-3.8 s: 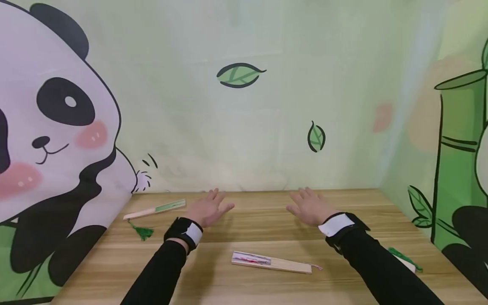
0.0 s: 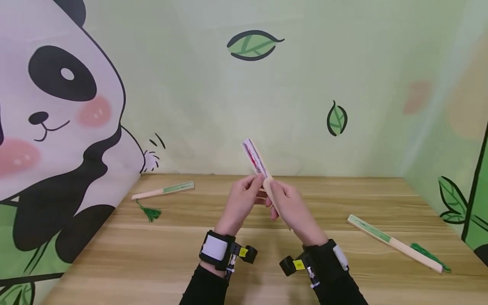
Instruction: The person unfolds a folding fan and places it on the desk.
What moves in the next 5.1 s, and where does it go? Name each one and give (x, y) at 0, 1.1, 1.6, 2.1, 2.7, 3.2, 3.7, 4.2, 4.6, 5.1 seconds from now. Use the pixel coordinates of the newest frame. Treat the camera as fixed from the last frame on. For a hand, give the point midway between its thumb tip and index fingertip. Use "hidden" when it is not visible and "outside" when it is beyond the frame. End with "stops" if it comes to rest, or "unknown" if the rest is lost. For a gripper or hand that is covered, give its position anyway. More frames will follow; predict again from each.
white folding fan with red blossoms: (264, 175) (264, 168) (267, 164) (271, 161) (272, 162) (272, 158) (271, 157) (275, 158) (277, 156) (279, 153)
left hand: (262, 176) (260, 174) (260, 175) (258, 176) (251, 173) (247, 171) stops
right hand: (262, 184) (265, 178) (274, 175) (279, 177) (282, 176) (285, 176) (285, 176) (292, 174) (296, 172) (300, 172)

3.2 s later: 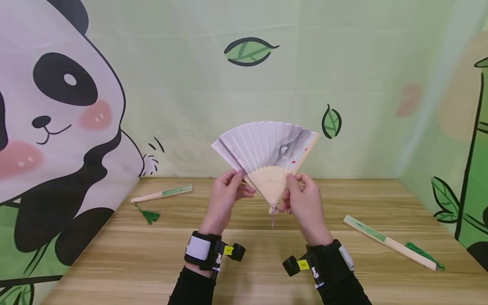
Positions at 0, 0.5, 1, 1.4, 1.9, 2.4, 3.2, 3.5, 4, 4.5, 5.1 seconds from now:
white folding fan with red blossoms: (268, 159) (267, 158) (271, 159) (272, 157) (274, 154) (276, 154) (280, 151) (280, 152) (283, 154) (286, 150) (299, 151)
right hand: (281, 177) (281, 177) (288, 175) (292, 173) (296, 172) (297, 172) (303, 171) (304, 170) (307, 170) (311, 170) (323, 168)

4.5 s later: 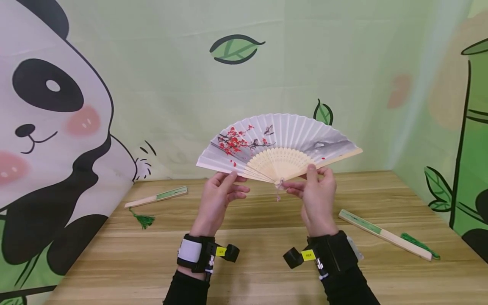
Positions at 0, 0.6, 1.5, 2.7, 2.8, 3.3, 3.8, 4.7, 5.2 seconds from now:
white folding fan with red blossoms: (278, 147) (290, 148) (315, 155) (353, 176) (355, 178) (357, 189) (354, 189) stops
left hand: (236, 170) (234, 169) (243, 176) (292, 190) (296, 193) (299, 200) (298, 202) (294, 206) (318, 214)
right hand: (304, 166) (316, 164) (336, 169) (369, 179) (367, 181) (370, 192) (370, 195) (381, 211) (380, 231)

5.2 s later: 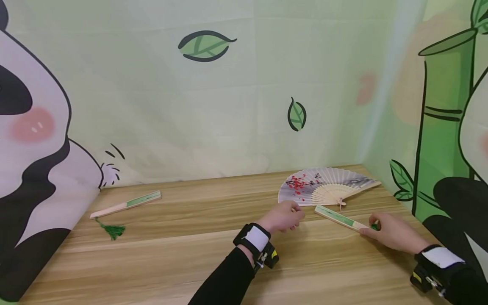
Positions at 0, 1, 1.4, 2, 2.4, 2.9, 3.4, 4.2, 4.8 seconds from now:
green folding fan with green tassel: (358, 225) (350, 235) (326, 230) (261, 209) (231, 188) (226, 175) (232, 172) (230, 157) (232, 153)
left hand: (296, 211) (323, 233) (315, 221) (276, 197) (243, 180) (233, 175) (235, 174) (229, 173) (225, 174)
right hand: (352, 222) (344, 236) (324, 231) (273, 208) (241, 190) (234, 184) (238, 181) (247, 173) (251, 169)

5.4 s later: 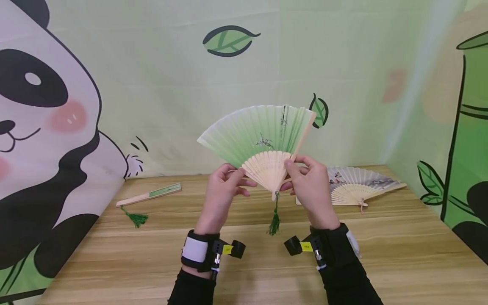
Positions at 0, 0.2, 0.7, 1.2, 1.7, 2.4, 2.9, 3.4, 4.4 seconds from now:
green folding fan with green tassel: (263, 146) (265, 143) (270, 143) (275, 142) (282, 144) (281, 158) (275, 178) (261, 192) (261, 199)
left hand: (243, 168) (242, 167) (242, 169) (238, 167) (219, 163) (212, 183) (217, 206) (212, 218) (216, 223)
right hand: (280, 159) (283, 160) (290, 159) (296, 157) (301, 156) (303, 166) (297, 176) (281, 184) (280, 191)

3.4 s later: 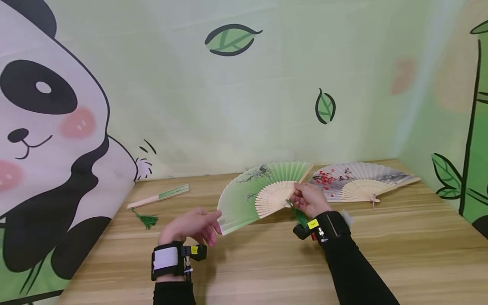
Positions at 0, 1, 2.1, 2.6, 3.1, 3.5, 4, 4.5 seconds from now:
green folding fan with green tassel: (268, 191) (268, 198) (258, 194) stops
left hand: (220, 218) (224, 222) (230, 198) (240, 195) (242, 196) (212, 192) (182, 189) (164, 199)
right hand: (289, 182) (288, 190) (270, 180) (253, 191) (241, 204) (222, 207) (200, 217) (194, 224)

